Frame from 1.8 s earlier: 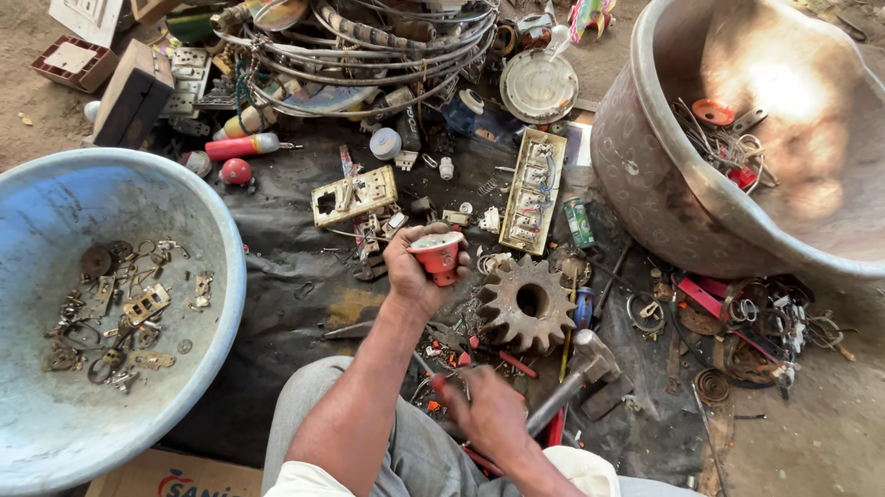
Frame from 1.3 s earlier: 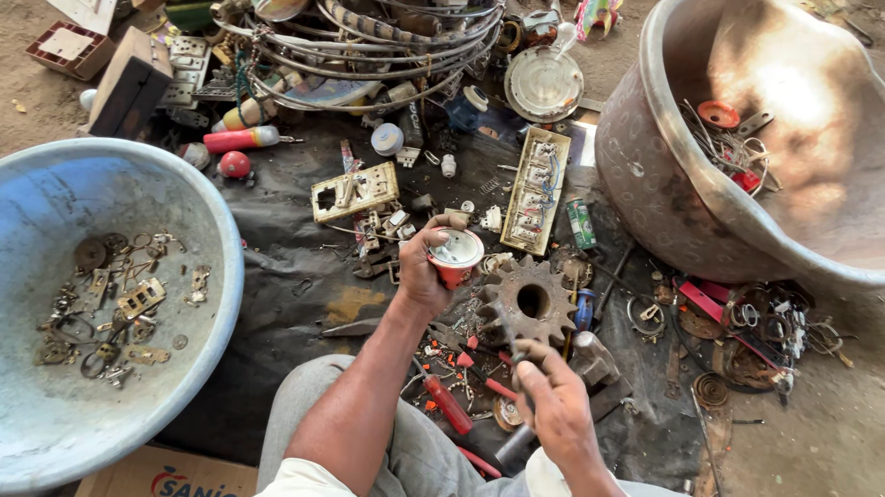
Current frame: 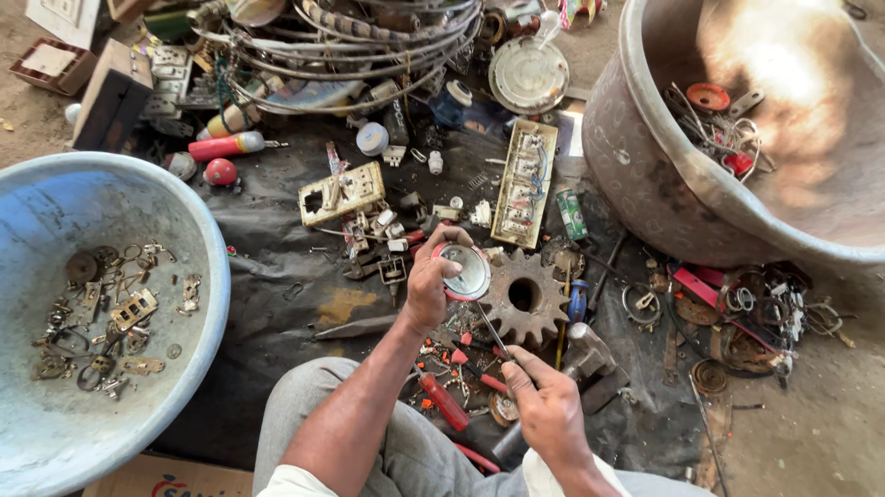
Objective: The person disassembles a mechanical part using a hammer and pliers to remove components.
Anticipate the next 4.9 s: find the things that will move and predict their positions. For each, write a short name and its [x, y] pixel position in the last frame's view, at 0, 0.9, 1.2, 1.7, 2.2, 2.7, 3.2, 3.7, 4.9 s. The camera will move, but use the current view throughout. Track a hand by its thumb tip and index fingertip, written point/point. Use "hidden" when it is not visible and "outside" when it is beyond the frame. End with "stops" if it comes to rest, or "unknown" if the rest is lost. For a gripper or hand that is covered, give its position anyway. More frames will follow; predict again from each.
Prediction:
red cup-shaped lamp housing: [462, 272] [458, 273] [457, 270] [464, 271] [509, 334] [585, 266] [560, 254] [569, 278] [553, 327]
black-handled screwdriver: [507, 358] [498, 346] [500, 348] [499, 350] [538, 340] [629, 277] [588, 247] [610, 262] [585, 345]
left hand: [451, 262]/[466, 255] [447, 261]/[455, 246] [443, 257]/[455, 240] [445, 262]/[448, 200] [512, 315]/[527, 285] [444, 240]/[475, 254] [472, 243]/[488, 258] [467, 241]/[474, 262] [546, 363]/[549, 316]
right hand: [507, 366]/[505, 350] [497, 357]/[504, 335] [506, 358]/[496, 350] [510, 359]/[506, 349] [515, 331]/[522, 317] [598, 277]/[612, 272] [579, 250]/[587, 246] [589, 275]/[598, 271] [581, 337]/[580, 321]

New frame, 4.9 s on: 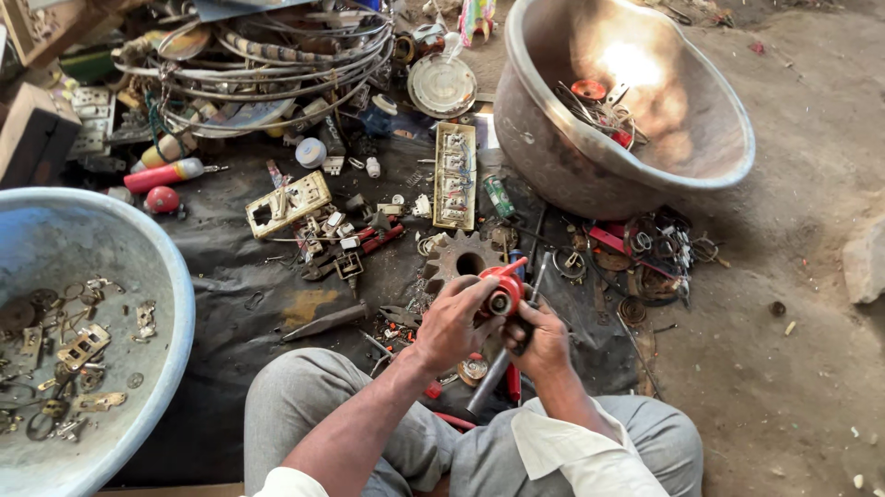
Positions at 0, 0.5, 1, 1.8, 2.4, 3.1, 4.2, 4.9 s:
red cup-shaped lamp housing: [501, 293] [514, 314] [520, 333] [474, 324] [670, 147] hidden hidden [588, 85]
black-handled screwdriver: [530, 304] [531, 310] [541, 314] [509, 312] [676, 217] hidden hidden hidden
red and black pliers: [426, 333] [426, 333] [426, 333] [426, 333] [426, 333] [426, 333] [448, 336] [439, 316]
small grey electrical plug: hidden hidden hidden hidden hidden hidden [391, 269] [400, 254]
left hand: [500, 321]/[495, 278] [507, 333]/[496, 289] [508, 338]/[498, 295] [490, 319]/[465, 277] [423, 293]/[394, 278] [404, 243]/[400, 229] [370, 248]/[386, 253] [387, 237]/[404, 245]
right hand: [526, 300]/[522, 287] [524, 306]/[520, 294] [530, 315]/[524, 294] [503, 299]/[496, 303] [655, 193]/[664, 186] [443, 379]/[438, 362] [454, 339]/[462, 354] [444, 351]/[438, 336]

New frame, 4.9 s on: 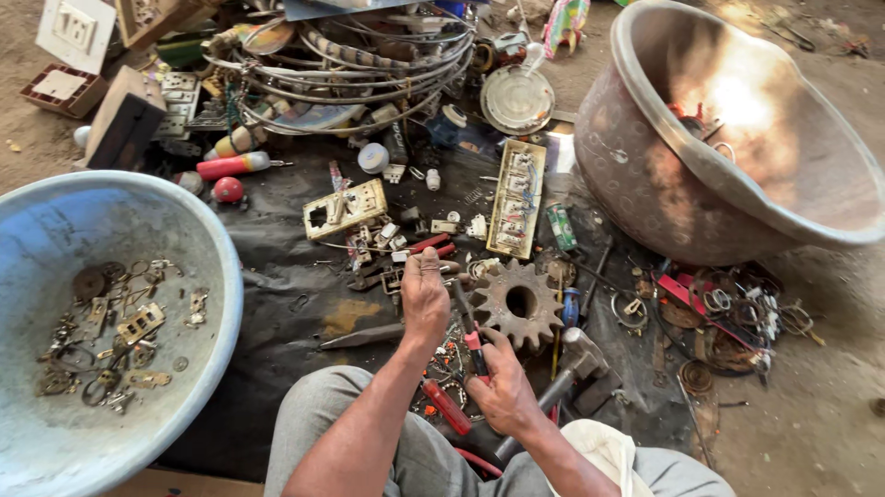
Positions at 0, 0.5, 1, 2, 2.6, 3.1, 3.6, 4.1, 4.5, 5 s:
large brown tub: [729, 131] [729, 131] [727, 130] [761, 126] [755, 124] [741, 121] stops
red and black pliers: [473, 340] [451, 348] [447, 342] [452, 344] [448, 342] [458, 346] [471, 349] [478, 345] [481, 340] [486, 337]
small grey electrical plug: [440, 268] [418, 272] [423, 273] [431, 278] [427, 275] [452, 283] [444, 283] [447, 281] [451, 285] [452, 292]
left hand: [429, 250]/[445, 259] [443, 260]/[433, 270] [446, 263]/[437, 274] [454, 266]/[442, 277] [451, 262]/[442, 272] [453, 263]/[446, 270] [429, 252]/[446, 268] [424, 251]/[453, 263] [427, 256]/[452, 271] [447, 255]/[462, 266]
right hand: [473, 379]/[468, 361] [665, 206]/[763, 151] [738, 185]/[754, 173] [641, 200]/[642, 195] [668, 207]/[663, 190] [498, 351]/[517, 313] [482, 395]/[474, 373] [476, 392]/[476, 368] [479, 381]/[484, 356] [486, 381]/[492, 351]

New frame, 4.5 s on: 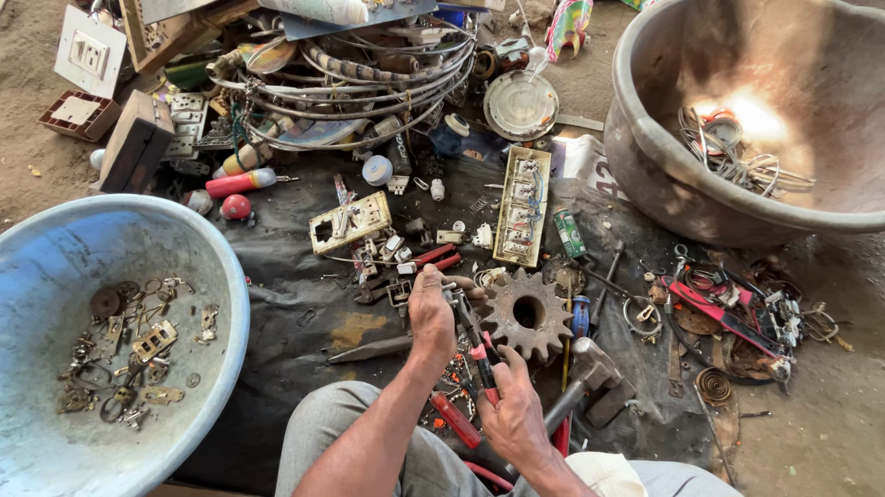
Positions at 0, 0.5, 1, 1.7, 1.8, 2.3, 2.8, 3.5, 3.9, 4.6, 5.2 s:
red and black pliers: [483, 349] [487, 346] [491, 343] [472, 392] [466, 379] [476, 350] [488, 345] [490, 338] [491, 359] [491, 347] [499, 333]
small grey electrical plug: [451, 293] [451, 301] [455, 287] [442, 291] [454, 287] [453, 275] [456, 271] [447, 282] [454, 285] [433, 272] [455, 276]
left hand: [425, 265]/[452, 278] [444, 263]/[461, 273] [385, 252]/[455, 240] [443, 277]/[457, 292] [437, 275]/[457, 286] [427, 261]/[457, 264] [443, 269]/[452, 254] [445, 259]/[449, 290] [450, 273]/[462, 299] [403, 262]/[438, 256] [433, 267]/[452, 255]
right hand: [483, 391]/[487, 365] [489, 390]/[495, 359] [491, 387]/[492, 359] [471, 445]/[460, 414] [473, 449]/[466, 420] [486, 403]/[476, 352] [485, 394]/[488, 346] [497, 381]/[496, 346] [495, 424]/[480, 374] [498, 396]/[484, 353] [503, 378]/[508, 331]

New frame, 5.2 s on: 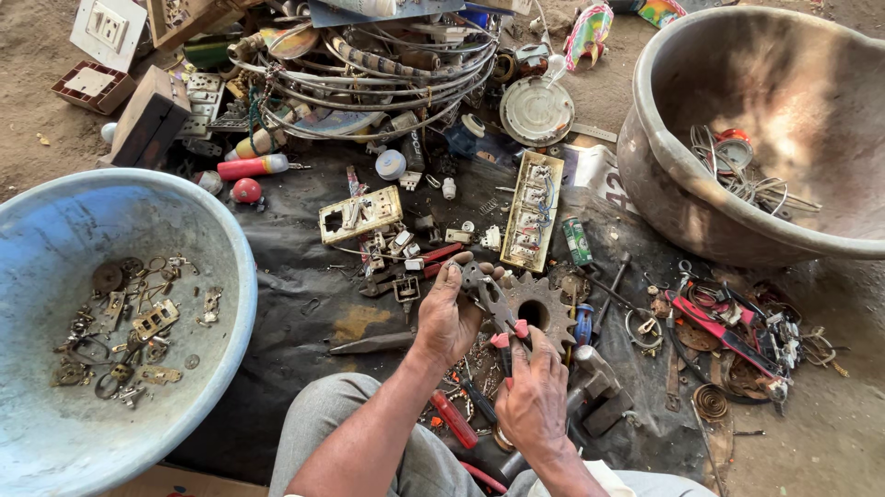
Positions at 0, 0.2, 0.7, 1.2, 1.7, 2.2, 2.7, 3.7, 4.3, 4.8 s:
red and black pliers: [509, 335] [510, 335] [531, 335] [499, 341] [490, 344] [488, 345] [491, 341] [489, 348] [474, 369] [476, 349]
small grey electrical plug: [470, 276] [467, 276] [509, 266] [451, 292] [467, 291] [459, 289] [458, 282] [429, 277] [461, 284] [457, 270]
left hand: [449, 266]/[468, 255] [434, 263]/[468, 258] [199, 275]/[235, 223] [423, 263]/[461, 249] [470, 284]/[481, 278] [469, 274]/[477, 272] [464, 271]/[466, 263] [438, 262]/[437, 285] [465, 266]/[471, 296] [438, 259]/[466, 264]
right hand: [510, 380]/[518, 334] [511, 381]/[515, 336] [519, 379]/[521, 340] [504, 382]/[499, 340] [490, 387]/[491, 345] [487, 385]/[490, 350] [488, 382]/[494, 350] [496, 387]/[499, 359] [476, 422]/[472, 372] [484, 403]/[468, 358]

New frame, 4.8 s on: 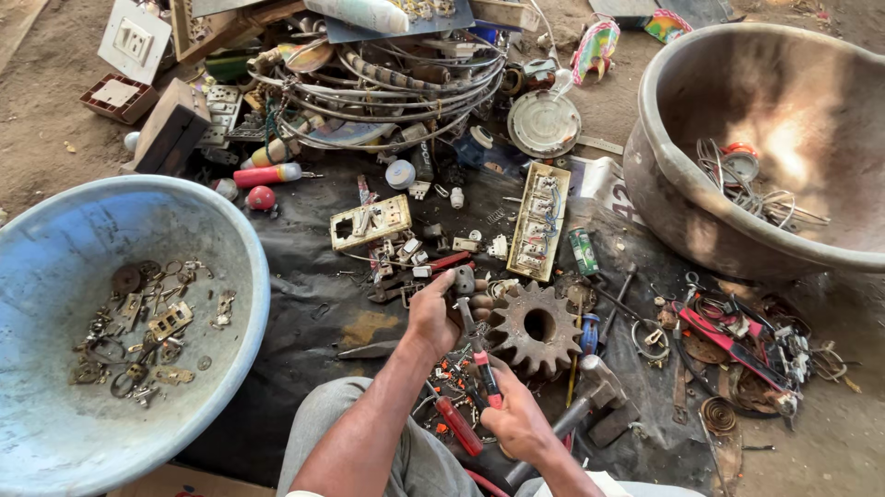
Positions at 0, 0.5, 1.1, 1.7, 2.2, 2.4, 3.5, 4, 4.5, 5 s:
red and black pliers: [480, 359] [475, 377] [488, 362] [474, 362] [459, 373] [453, 375] [463, 375] stops
small grey electrical plug: [462, 280] [448, 283] [189, 271] [471, 294] hidden hidden hidden hidden hidden hidden
green circuit board: [584, 251] [584, 251] [584, 251] [584, 251] [584, 251] [584, 251] [500, 320] [506, 327] [498, 316] [498, 319]
metal-handled hammer: [578, 409] [578, 409] [578, 409] [578, 409] [578, 409] [578, 409] [578, 409] [585, 420] [615, 381] [561, 347]
left hand: [444, 269]/[471, 275] [435, 269]/[453, 275] [179, 263]/[181, 241] [464, 289]/[476, 270] [201, 237]/[241, 206] [431, 247]/[435, 251] [490, 338]/[484, 310] [501, 343]/[497, 312] [490, 330]/[485, 320] [494, 333]/[483, 331]
right hand: [487, 413]/[471, 368] [503, 437]/[472, 409] [510, 423]/[479, 392] [465, 403]/[472, 391] [469, 412]/[467, 396] [457, 410]/[464, 392] [484, 382]/[491, 373] [578, 411]/[613, 409] [585, 389]/[596, 389] [554, 368]/[551, 370]

